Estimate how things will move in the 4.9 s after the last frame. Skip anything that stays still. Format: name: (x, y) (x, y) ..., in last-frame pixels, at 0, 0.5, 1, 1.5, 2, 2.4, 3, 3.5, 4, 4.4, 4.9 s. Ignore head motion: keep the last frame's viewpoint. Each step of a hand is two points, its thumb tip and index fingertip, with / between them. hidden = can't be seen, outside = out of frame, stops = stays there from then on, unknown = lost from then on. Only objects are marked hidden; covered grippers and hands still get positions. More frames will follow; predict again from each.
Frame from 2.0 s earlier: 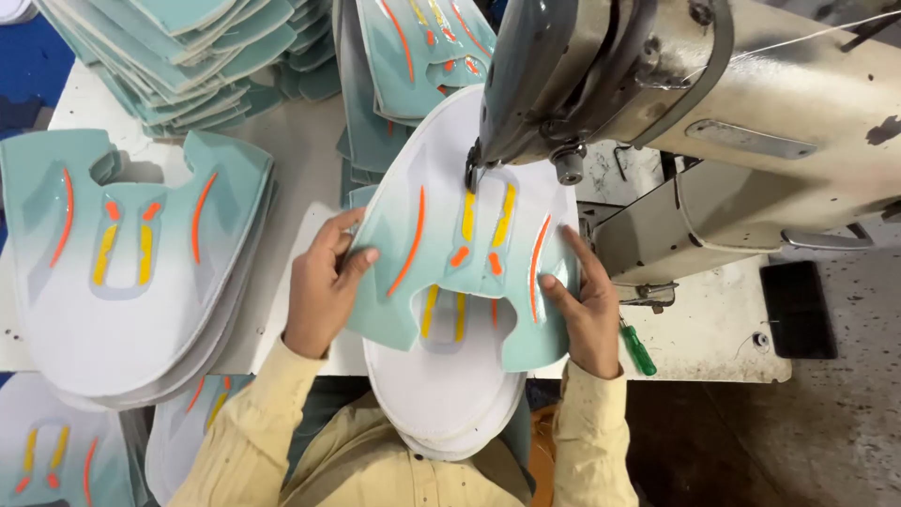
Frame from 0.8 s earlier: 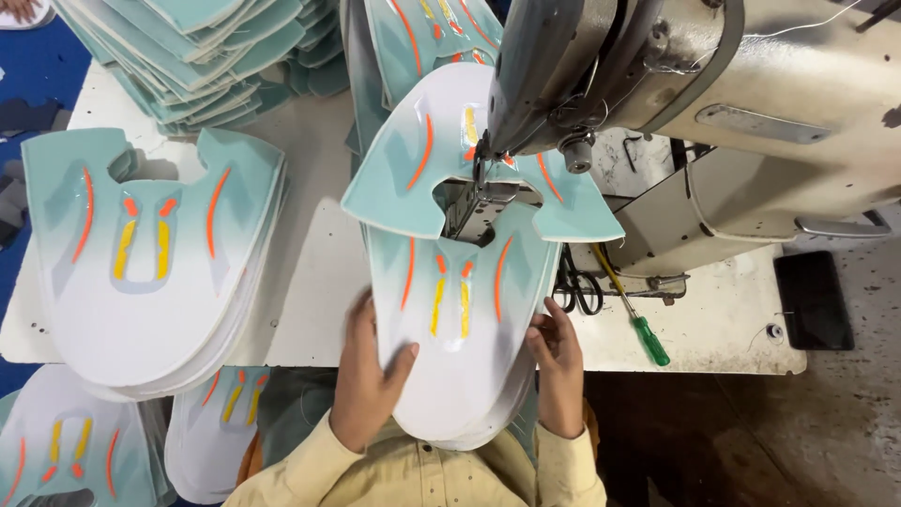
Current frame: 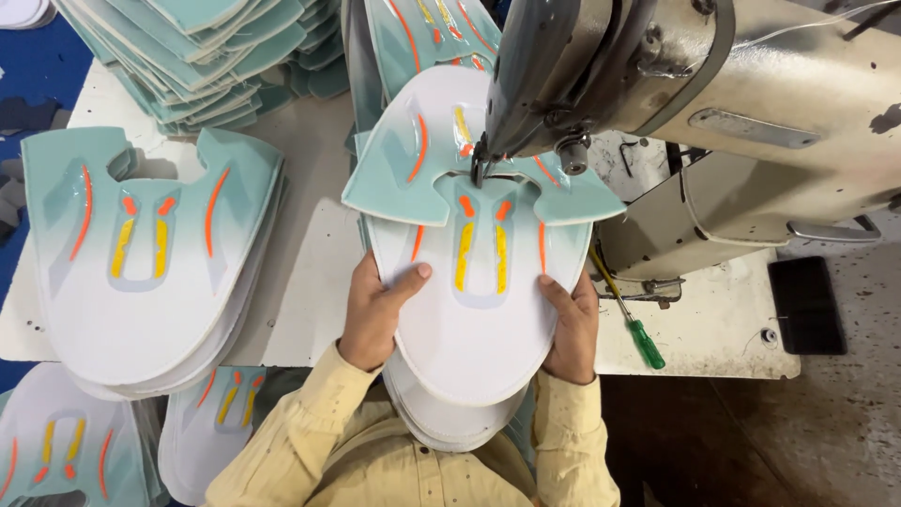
teal and white shoe upper: (469, 141) (469, 141) (479, 103) (515, 45) (501, 44) (491, 2) (454, 0) stops
teal and white shoe upper: (481, 262) (491, 221) (497, 213) (497, 213) (497, 213) (497, 213) (497, 221) (491, 236) (500, 230) (496, 210) (499, 175)
black scissors: hidden hidden (593, 282) (586, 199) (590, 176) (562, 164) (585, 290) stops
left hand: (427, 270)/(420, 240) (418, 228)/(407, 196) (414, 104)/(386, 66) (434, 80)/(440, 39) (429, 77)/(435, 37) (423, 45)/(427, 1) (427, 242)/(434, 213) (444, 259)/(440, 228) (456, 256)/(446, 223) (451, 228)/(443, 200) (456, 184)/(447, 160)
right hand: (545, 279)/(552, 246) (597, 243)/(579, 218) (578, 286)/(581, 271) (573, 241)/(585, 212) (591, 214)/(589, 207) (548, 204)/(573, 184) (621, 289)/(631, 259) (745, 249)/(789, 235) (590, 256)/(613, 217) (546, 240)/(558, 203) (551, 202)/(562, 169)

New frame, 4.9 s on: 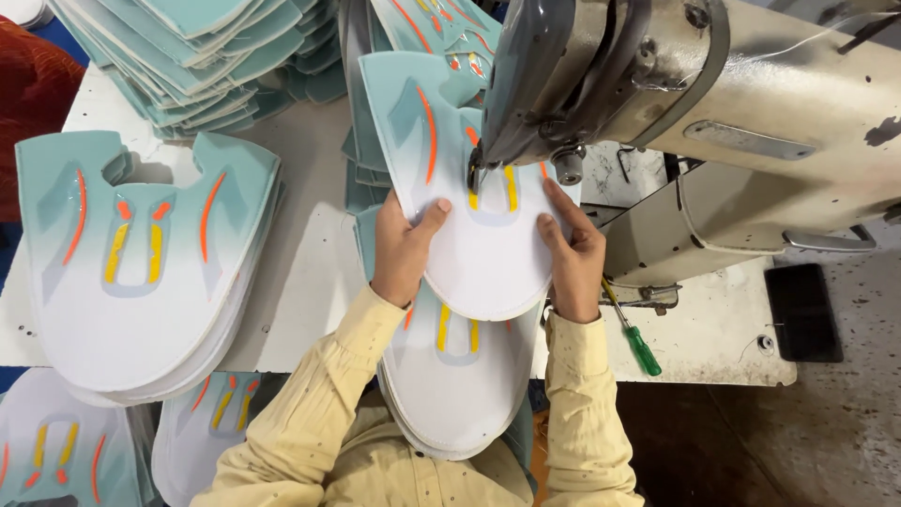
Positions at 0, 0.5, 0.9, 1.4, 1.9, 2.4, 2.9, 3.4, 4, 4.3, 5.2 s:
teal and white shoe upper: (490, 192) (496, 193) (507, 199) (508, 204) (496, 227) (483, 215) (471, 159) (461, 166) stops
teal and white shoe upper: (459, 338) (459, 338) (459, 338) (459, 338) (459, 338) (459, 338) (459, 338) (458, 336) (475, 308) (474, 289) (488, 230)
left hand: (446, 202)/(438, 178) (426, 176)/(433, 171) (458, 264)/(465, 256) (428, 222)/(435, 217) (423, 310)/(414, 276) (375, 241)/(362, 212) (376, 189)/(364, 163) (413, 365)/(366, 308) (414, 300)/(412, 260) (414, 278)/(413, 251) (353, 148)/(325, 111)
right hand: (540, 219)/(551, 186) (530, 245)/(552, 212) (477, 306)/(516, 257) (539, 271)/(563, 244) (476, 347)/(481, 305) (545, 269)/(561, 233) (561, 207)/(575, 184) (513, 355)/(542, 325) (547, 320)/(570, 276) (541, 302)/(560, 267) (551, 311)/(576, 290)

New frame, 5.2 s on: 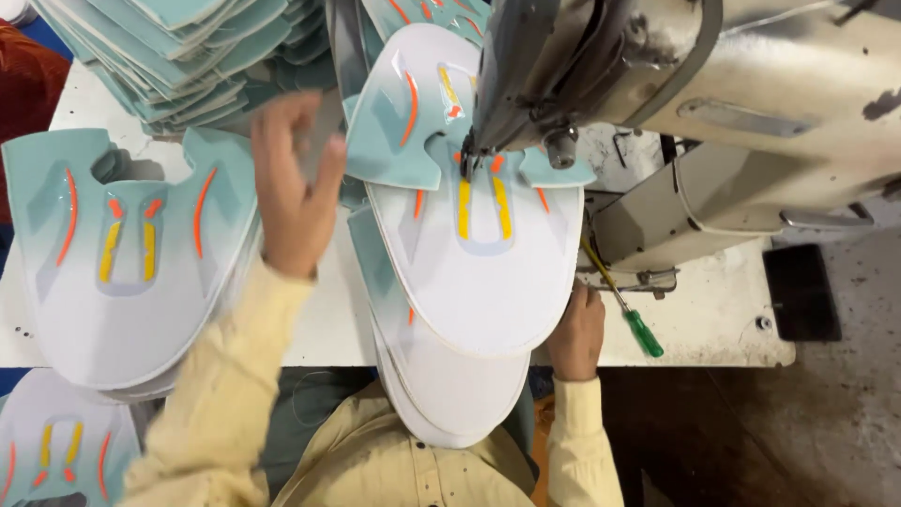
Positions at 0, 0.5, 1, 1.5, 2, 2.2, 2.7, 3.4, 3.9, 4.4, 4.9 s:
teal and white shoe upper: (455, 99) (464, 84) (461, 66) (416, 0) (409, 14) stops
teal and white shoe upper: (483, 215) (483, 215) (483, 215) (483, 215) (473, 234) (475, 231) (476, 187) (494, 183) (493, 194) (483, 202) (471, 228)
black scissors: hidden (641, 252) (548, 199) (591, 214) hidden hidden hidden (563, 276) stops
left hand: (343, 141)/(314, 104) (413, 101)/(408, 39) (414, 89)/(413, 47) (359, 46)/(345, 1) (429, 273)/(408, 211) (423, 278)/(410, 234) (427, 219)/(415, 185) (438, 256)/(436, 231) (427, 238)/(429, 221) (454, 296)/(444, 258) (376, 278)/(357, 239)
right hand: (547, 303)/(572, 281) (634, 280)/(627, 254) (546, 225)/(555, 211) (574, 228)/(592, 209) (569, 255)/(586, 215) (518, 252)/(530, 217) (523, 205)/(534, 173) (507, 257)/(534, 220) (556, 256)/(577, 223) (486, 305)/(512, 265) (551, 270)/(573, 230)

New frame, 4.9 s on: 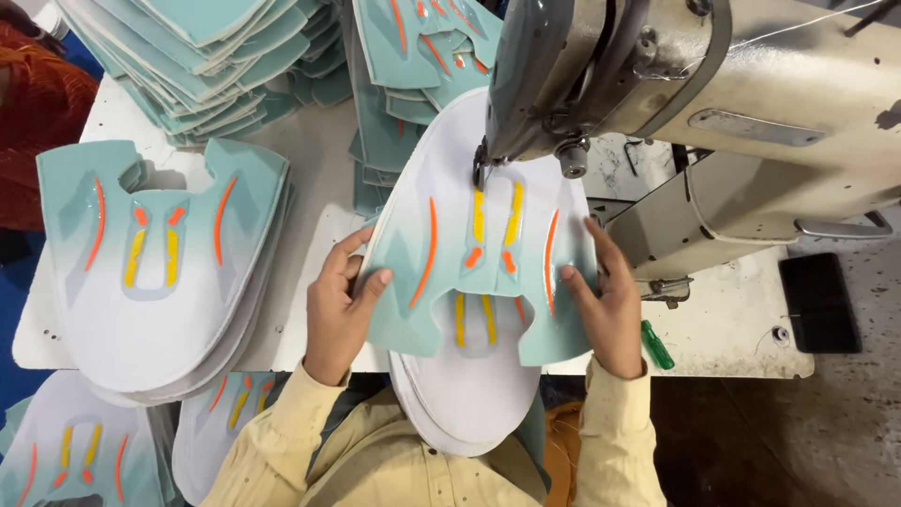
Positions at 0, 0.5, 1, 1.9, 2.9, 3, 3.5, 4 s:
teal and white shoe upper: (496, 218) (489, 165) (473, 118) (473, 118) (473, 118) (473, 118) (473, 118) (509, 51)
teal and white shoe upper: (474, 324) (474, 324) (474, 324) (486, 292) (484, 232) (490, 225) (495, 217) (495, 217)
black scissors: (580, 274) (580, 274) (580, 274) hidden hidden hidden (591, 274) (632, 228)
left hand: (392, 271)/(374, 232) (386, 199)/(371, 172) (369, 290)/(354, 262) (421, 306)/(408, 240) (427, 227)/(408, 183) (432, 221)/(414, 183) (373, 106)/(354, 94) (432, 77)/(438, 22)
right hand: (568, 268)/(591, 227) (558, 223)/(575, 190) (532, 332)/(556, 304) (550, 317)/(574, 261) (551, 230)/(565, 206) (555, 220)/(562, 202) (558, 279)/(592, 259) (620, 255)/(620, 236)

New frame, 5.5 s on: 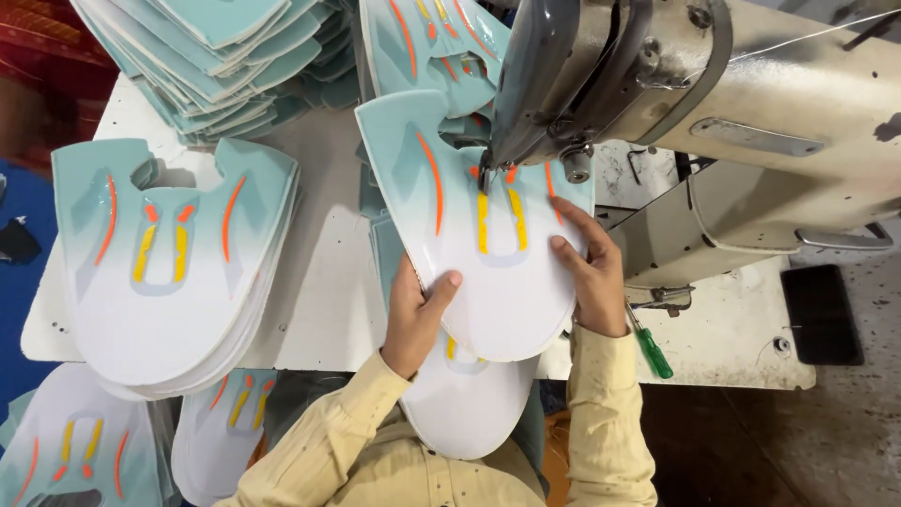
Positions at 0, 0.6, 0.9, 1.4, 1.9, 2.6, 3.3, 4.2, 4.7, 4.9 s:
teal and white shoe upper: (500, 225) (500, 187) (506, 175) (521, 192) (521, 193) (489, 224) (487, 156) (474, 145) stops
teal and white shoe upper: (462, 369) (462, 369) (462, 369) (462, 369) (462, 369) (462, 369) (462, 369) (479, 303) (486, 274) (493, 253)
left hand: (458, 275)/(443, 234) (449, 208)/(439, 179) (450, 180)/(443, 157) (476, 263)/(475, 246) (442, 213)/(450, 208) (399, 252)/(388, 219) (401, 179)/(389, 154) (425, 300)/(418, 261) (430, 265)/(419, 225) (438, 250)/(424, 210)
right hand: (549, 242)/(558, 203) (551, 200)/(556, 178) (558, 195)/(565, 180) (491, 299)/(527, 251) (552, 268)/(570, 238) (554, 280)/(583, 238) (577, 210)/(583, 183) (540, 319)/(533, 299) (556, 279)/(552, 259) (562, 256)/(559, 233)

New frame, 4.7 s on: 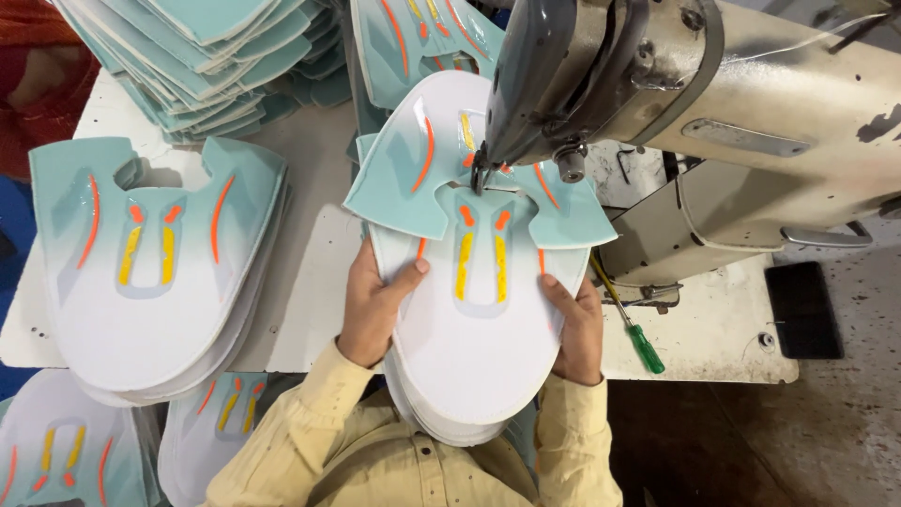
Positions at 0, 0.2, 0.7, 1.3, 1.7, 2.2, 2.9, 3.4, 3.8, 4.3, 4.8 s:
teal and white shoe upper: (472, 144) (472, 144) (472, 144) (479, 102) (494, 66) outside (433, 0) stops
teal and white shoe upper: (481, 272) (488, 251) (498, 218) (498, 218) (498, 218) (498, 218) (496, 228) (497, 195) (501, 172) (509, 177) (517, 188)
black scissors: hidden hidden hidden (611, 280) (585, 205) (596, 188) hidden hidden hidden (594, 281) hidden
left hand: (425, 263)/(414, 223) (433, 248)/(418, 208) (396, 210)/(375, 173) (435, 102)/(417, 49) (438, 69)/(440, 37) (423, 10)/outside (457, 276)/(437, 224) (451, 235)/(438, 201) (452, 202)/(440, 167) (437, 242)/(432, 216) (450, 236)/(454, 225)
right hand: (550, 278)/(546, 258) (556, 254)/(553, 231) (595, 254)/(578, 240) (608, 306)/(610, 289) (581, 239)/(590, 210) (573, 207)/(576, 184) (565, 239)/(574, 203) (543, 212)/(553, 178) (549, 190)/(554, 165) (533, 245)/(555, 212) (584, 272)/(582, 249)

